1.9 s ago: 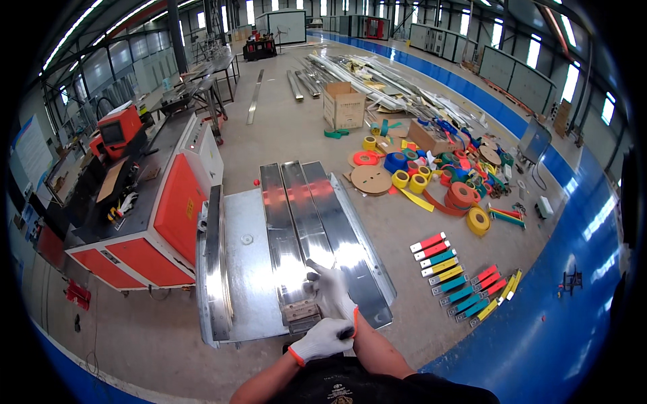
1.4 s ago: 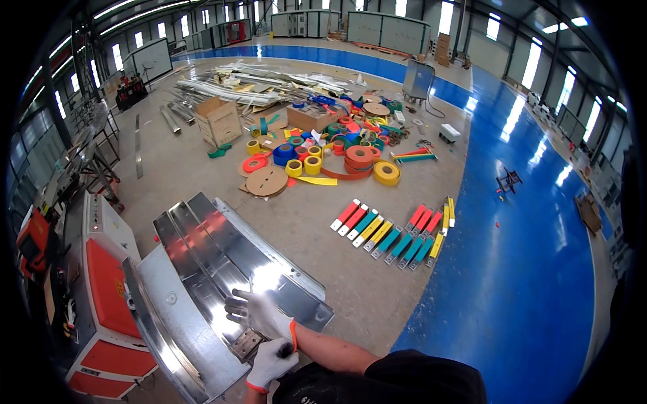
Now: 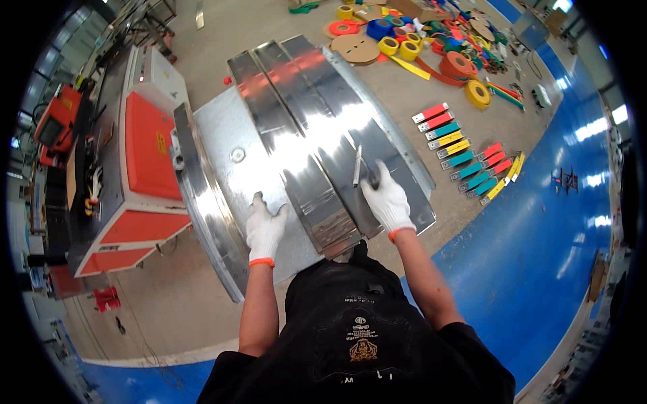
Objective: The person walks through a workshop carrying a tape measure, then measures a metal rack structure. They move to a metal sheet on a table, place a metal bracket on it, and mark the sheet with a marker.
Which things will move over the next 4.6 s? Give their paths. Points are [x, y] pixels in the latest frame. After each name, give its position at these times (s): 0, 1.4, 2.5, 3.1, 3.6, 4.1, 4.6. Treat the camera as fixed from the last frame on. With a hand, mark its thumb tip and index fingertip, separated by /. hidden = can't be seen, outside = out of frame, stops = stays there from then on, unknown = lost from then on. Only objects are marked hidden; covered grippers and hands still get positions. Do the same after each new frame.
white marker pen with black end: [358, 167] [388, 205] [345, 213] [344, 213] [345, 214] [356, 207] [346, 211]
small metal bracket plate with holes: [335, 232] [335, 232] [318, 236] stops
left hand: [286, 206]/[257, 193] [316, 196]/[273, 181] [317, 252]/[298, 238] stops
right hand: [366, 182]/[381, 162] [386, 218]/[380, 225] [347, 230]/[342, 233] [346, 229]/[342, 232] [346, 231]/[341, 233] [355, 225]/[348, 228] [349, 230]/[345, 231]

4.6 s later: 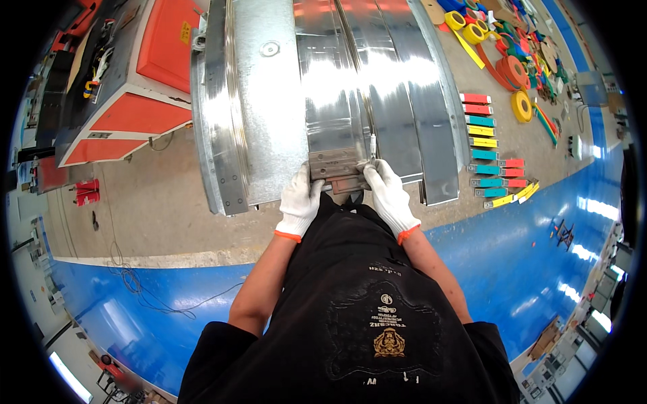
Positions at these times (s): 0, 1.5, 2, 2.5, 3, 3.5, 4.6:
white marker pen with black end: [373, 147] [378, 147] [394, 167] [346, 172] [338, 168] [327, 149] [338, 175]
left hand: [320, 181]/[306, 162] [318, 183]/[303, 161] [322, 163]/[311, 156] [326, 164]/[319, 161] [328, 165]/[318, 164] [328, 162]/[322, 164] [324, 165]/[322, 157]
right hand: [370, 168]/[363, 169] [375, 166]/[366, 165] [399, 172]/[390, 151] [341, 172]/[338, 159] [330, 169]/[331, 156] [320, 151]/[325, 148] [330, 178]/[331, 166]

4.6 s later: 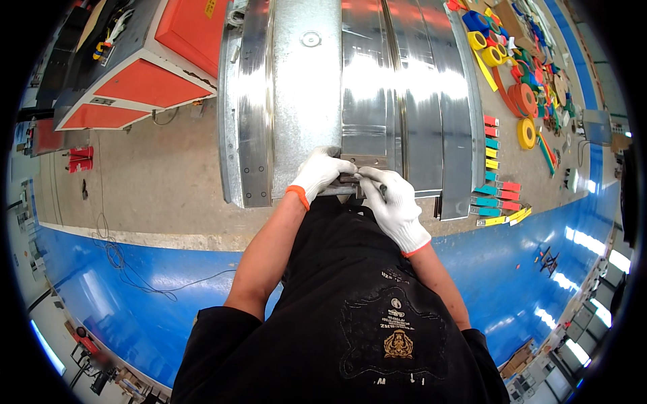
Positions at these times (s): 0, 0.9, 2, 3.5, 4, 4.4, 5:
white marker pen with black end: [372, 182] [402, 189] [398, 171] [448, 205] [429, 201] [377, 194] [156, 202]
left hand: [350, 168]/[348, 159] [352, 168]/[344, 156] [354, 168]/[345, 157] [351, 164]/[333, 155] [346, 218]/[325, 202] [289, 240]/[277, 229] [170, 239]/[166, 237]
right hand: [364, 184]/[367, 172] [397, 185]/[398, 178] [394, 168]/[396, 161] [442, 200]/[445, 185] [416, 197]/[418, 182] [359, 190]/[363, 171] [151, 211]/[147, 197]

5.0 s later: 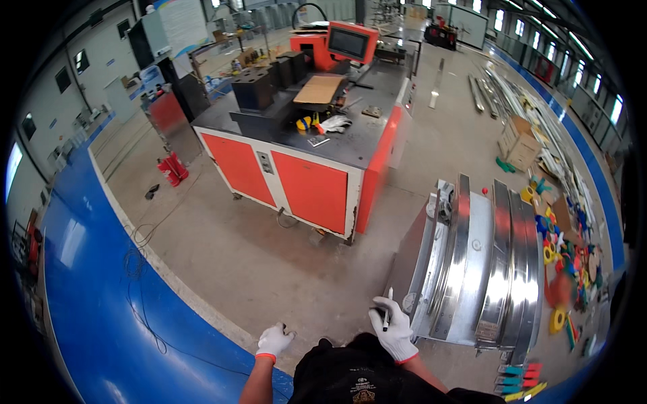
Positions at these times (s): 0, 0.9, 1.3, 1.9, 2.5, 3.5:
white marker pen with black end: [388, 309] [392, 214] [410, 192] [464, 224] [486, 187] [486, 154]
gray tape measure: [444, 213] [444, 213] [444, 213] [446, 209] [470, 177] [480, 147]
left hand: [296, 334]/[283, 328] [344, 238]/[339, 234] [376, 173]/[376, 168] [442, 219]/[448, 206] [469, 172]/[473, 184] [476, 147]/[482, 150]
right hand: [373, 312]/[379, 301] [380, 215]/[385, 208] [402, 190]/[408, 186] [460, 217]/[468, 218] [461, 177]/[482, 177] [474, 141]/[487, 154]

